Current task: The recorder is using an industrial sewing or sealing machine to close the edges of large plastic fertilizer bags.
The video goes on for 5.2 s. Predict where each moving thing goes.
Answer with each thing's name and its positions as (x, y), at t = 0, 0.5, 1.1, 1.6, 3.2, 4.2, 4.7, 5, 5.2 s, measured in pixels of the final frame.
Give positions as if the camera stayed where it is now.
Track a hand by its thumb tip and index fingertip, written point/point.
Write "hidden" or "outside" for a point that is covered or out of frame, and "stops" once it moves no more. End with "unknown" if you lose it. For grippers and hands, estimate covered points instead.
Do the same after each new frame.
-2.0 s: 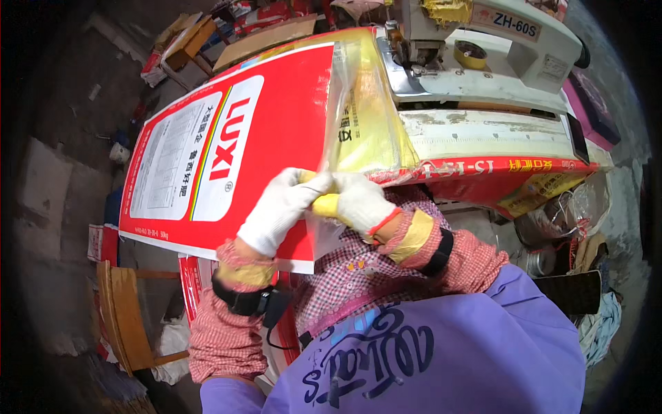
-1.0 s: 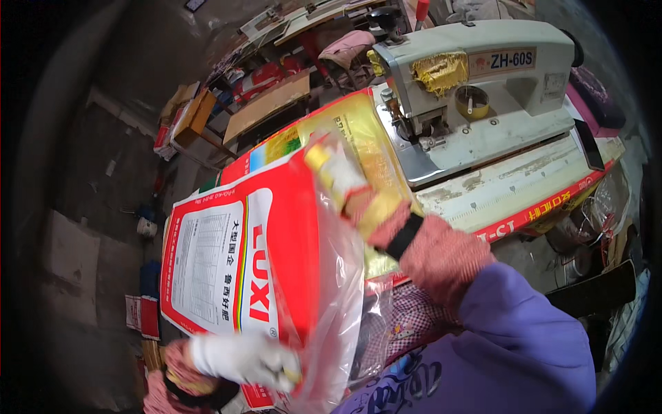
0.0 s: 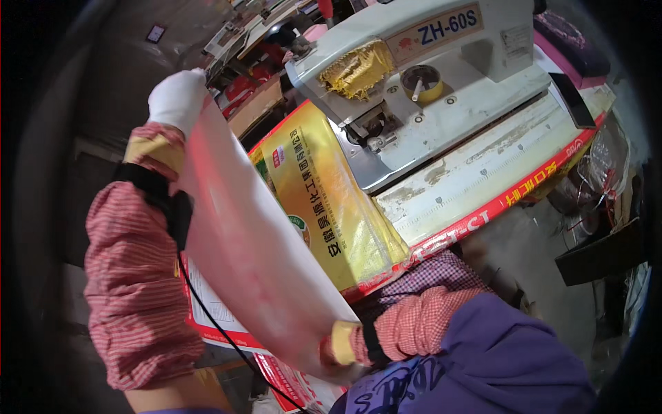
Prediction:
red and white LUXI fertilizer bag with clear liner: (253, 259) (300, 265) (287, 261) (356, 272) (325, 275) (322, 224) (288, 172) (275, 199) (305, 224)
left hand: (200, 87)/(197, 88) (220, 84)/(213, 84) (194, 66)/(189, 72) (330, 142)/(331, 137) (393, 243)/(411, 224) (401, 360)/(398, 355) (363, 312)/(357, 304) (336, 351)/(331, 344) (341, 241)/(330, 229)
right hand: (342, 348)/(342, 347) (412, 214)/(428, 188) (357, 250)/(353, 234) (455, 289)/(449, 285) (372, 169)/(366, 167) (379, 210)/(379, 202) (380, 196)/(384, 197) (376, 195)/(381, 196) (349, 187)/(348, 187)

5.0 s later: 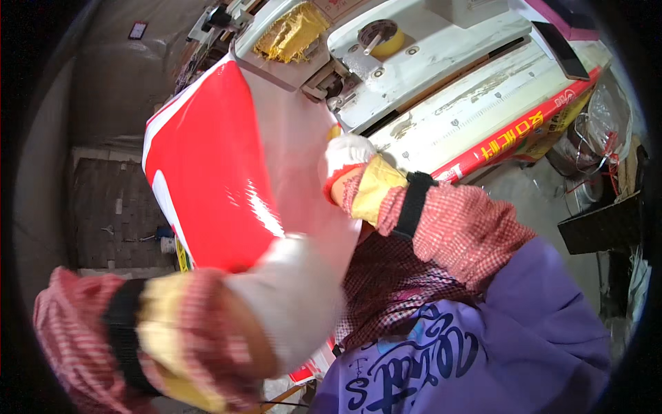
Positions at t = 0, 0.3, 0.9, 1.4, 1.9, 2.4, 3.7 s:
red and white LUXI fertilizer bag with clear liner: (233, 171) (267, 191) (225, 158) (229, 168) (232, 163) (202, 133) (261, 260)
left hand: (286, 317)/(281, 309) (270, 203)/(261, 192) (309, 271)/(295, 263) (365, 254)/(383, 244) (369, 262)/(368, 253) (294, 122)/(294, 121) (245, 333)/(248, 332)
right hand: (347, 157)/(353, 156) (322, 150)/(320, 151) (347, 130)/(354, 140) (336, 149)/(342, 150) (345, 151)/(349, 144) (307, 157)/(307, 125) (379, 165)/(372, 138)

